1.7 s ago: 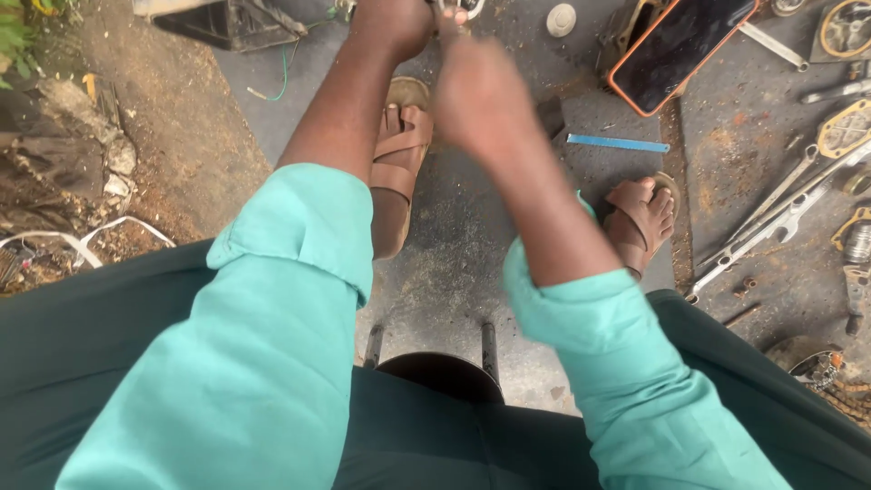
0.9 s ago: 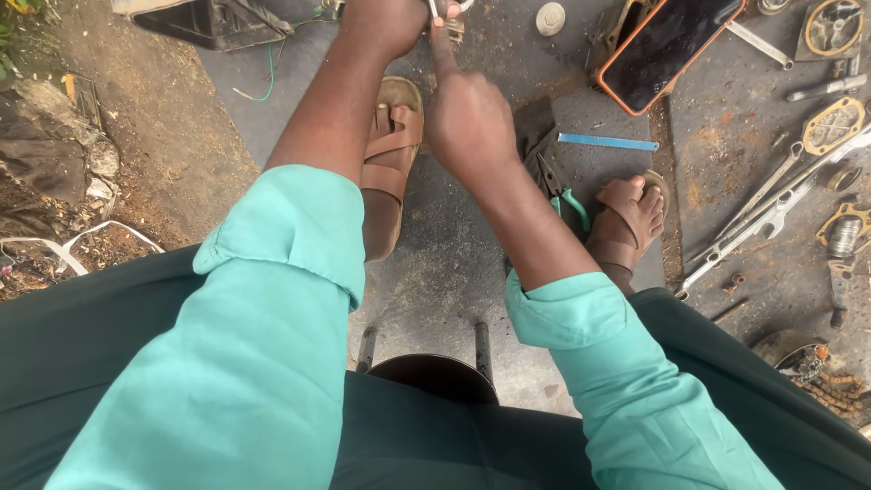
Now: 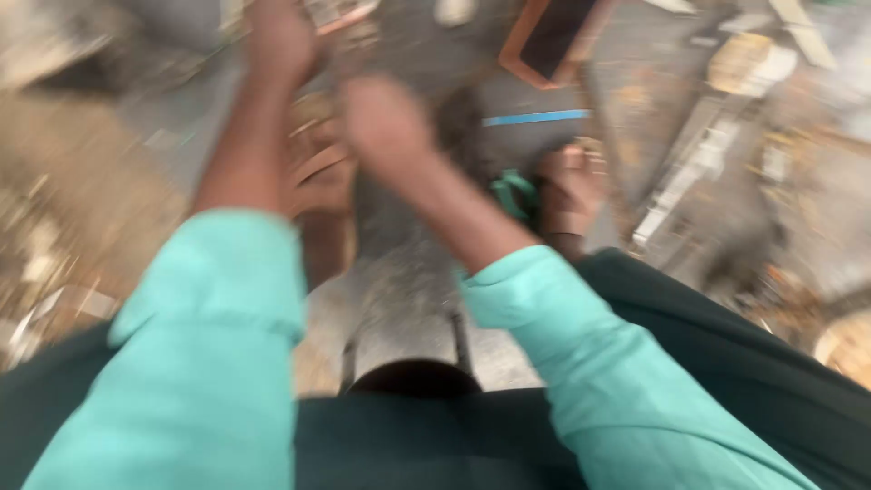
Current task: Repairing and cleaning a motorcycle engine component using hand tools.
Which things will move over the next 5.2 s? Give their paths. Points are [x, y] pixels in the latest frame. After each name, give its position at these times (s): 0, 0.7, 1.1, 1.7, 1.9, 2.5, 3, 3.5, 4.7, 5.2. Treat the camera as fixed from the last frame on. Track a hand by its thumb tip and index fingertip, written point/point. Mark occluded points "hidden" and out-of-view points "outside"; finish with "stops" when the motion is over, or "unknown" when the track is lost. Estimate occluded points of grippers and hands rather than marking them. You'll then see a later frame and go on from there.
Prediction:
metal engine cylinder head: [340, 14] [357, 25] [365, 16] [358, 22] [358, 17] [360, 8] [362, 19] [333, 70] [330, 60] [332, 61]
screwdriver: [342, 36] [341, 29] [341, 25] [350, 29] [344, 27] [353, 43] [354, 57] [327, 106] [323, 95] [320, 94]
left hand: [314, 43]/[310, 43] [334, 33]/[319, 20] [362, 31]/[342, 23] [348, 60]/[318, 34] [343, 63]/[310, 36] [366, 77]/[325, 6] [367, 85]/outside [341, 122]/[290, 32] [340, 121]/[278, 18] [340, 113]/[277, 20]
right hand: [339, 114]/[362, 99] [363, 88]/[353, 52] [387, 97]/[358, 32] [390, 94]/[364, 29] [390, 99]/[363, 32] [395, 111]/[376, 65] [394, 123]/[366, 59] [367, 172]/[344, 115] [361, 163]/[344, 116] [362, 163]/[338, 108]

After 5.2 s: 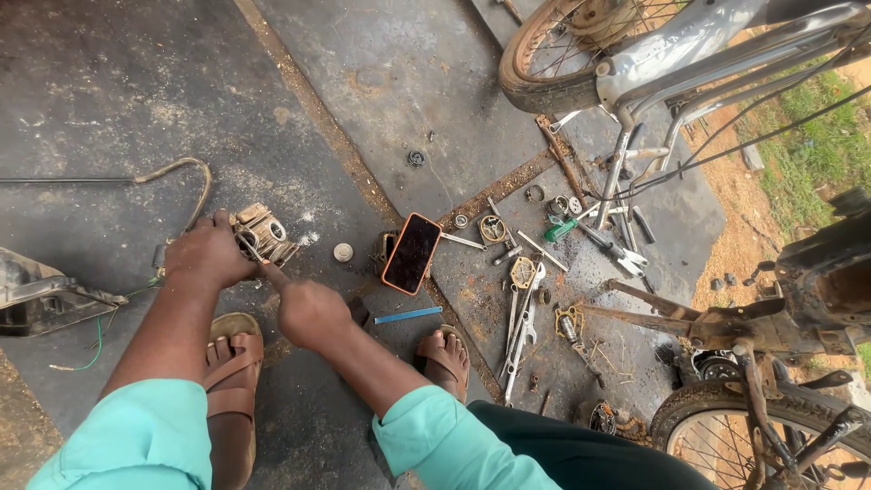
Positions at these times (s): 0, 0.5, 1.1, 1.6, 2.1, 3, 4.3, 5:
metal engine cylinder head: [261, 237] [254, 238] [258, 236] [267, 232] [274, 216] [276, 221] stops
screwdriver: [257, 256] [253, 260] [256, 257] [276, 262] [273, 239] [285, 235] [297, 230] [285, 231]
left hand: [267, 272]/[217, 213] [263, 275]/[211, 218] [267, 273]/[212, 222] [274, 271]/[216, 226] [281, 257]/[227, 214] [288, 254]/[250, 213] [284, 254]/[249, 219] [272, 240]/[247, 219]
right hand: [291, 303]/[270, 266] [288, 304]/[263, 262] [285, 290]/[264, 264] [299, 287]/[304, 288] [295, 267]/[281, 240] [315, 263]/[314, 249] [322, 257]/[309, 235] [314, 273]/[297, 237]

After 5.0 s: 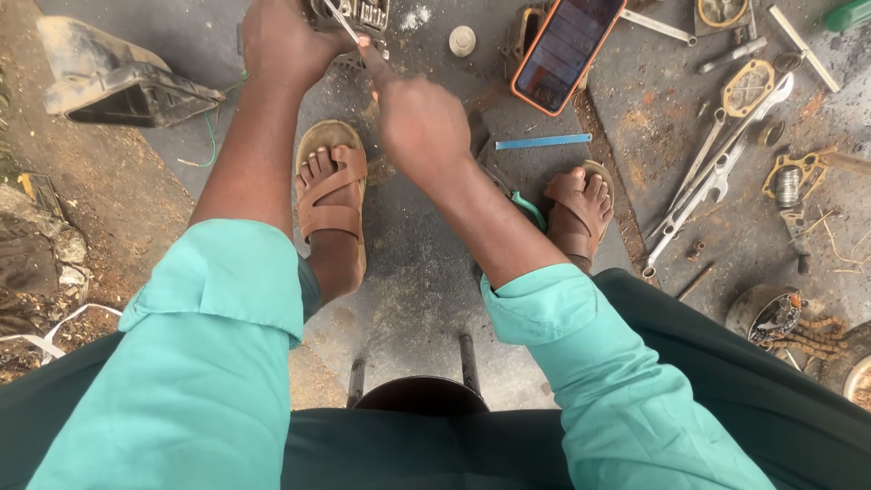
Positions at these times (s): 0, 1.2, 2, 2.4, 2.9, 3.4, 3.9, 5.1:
metal engine cylinder head: [348, 14] [376, 36] [374, 39] [369, 37] [378, 29] [374, 43] [369, 39] [371, 26]
screwdriver: [352, 33] [381, 55] [378, 92] [383, 96] [362, 52] [375, 81] [376, 80] [372, 37]
left hand: [354, 43]/[321, 10] [361, 87]/[329, 25] [382, 73]/[339, 29] [379, 76]/[336, 29] [380, 64]/[339, 25] [378, 76]/[330, 2] [375, 81]/outside [375, 70]/[331, 19]
right hand: [393, 99]/[371, 41] [411, 102]/[393, 61] [391, 118]/[381, 74] [389, 123]/[378, 77] [400, 108]/[396, 91] [395, 106]/[387, 79] [396, 111]/[386, 75] [419, 65]/[399, 46]

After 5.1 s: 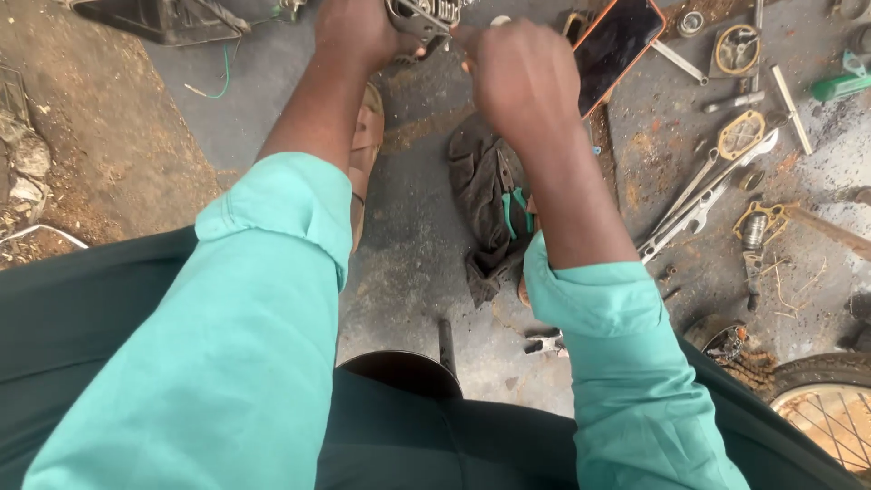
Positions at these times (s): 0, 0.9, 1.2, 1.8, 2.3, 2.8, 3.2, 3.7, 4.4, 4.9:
metal engine cylinder head: [423, 16] [431, 24] [427, 22] [420, 29] [422, 29] [417, 33] [413, 33] [401, 23] [404, 20] [414, 27]
screwdriver: [441, 26] [452, 39] [452, 30] [448, 41] [437, 35] [445, 34] [443, 40] [434, 48] [424, 65] [417, 77]
left hand: [417, 60]/[385, 1] [425, 64]/[397, 6] [424, 62]/[399, 16] [418, 66]/[390, 13] [419, 67]/[392, 22] [415, 69]/[387, 20] [414, 70]/[387, 17] [410, 72]/outside [413, 76]/outside [420, 73]/outside
right hand: [481, 63]/[464, 41] [484, 72]/[481, 48] [482, 48]/[478, 30] [473, 66]/[462, 44] [461, 51]/[461, 43] [469, 57]/[466, 39] [473, 52]/[474, 39] [453, 67]/[465, 61] [462, 49]/[459, 45] [442, 105]/[435, 78]

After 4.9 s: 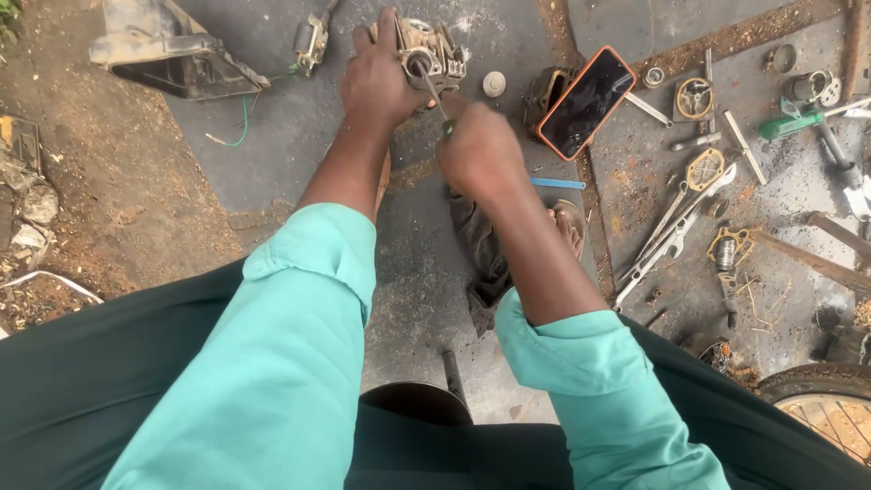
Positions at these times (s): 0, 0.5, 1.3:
screwdriver: [438, 102] [440, 60] hidden
right hand: [462, 127]/[453, 103] [473, 63]/[468, 43] [471, 71]/[466, 39]

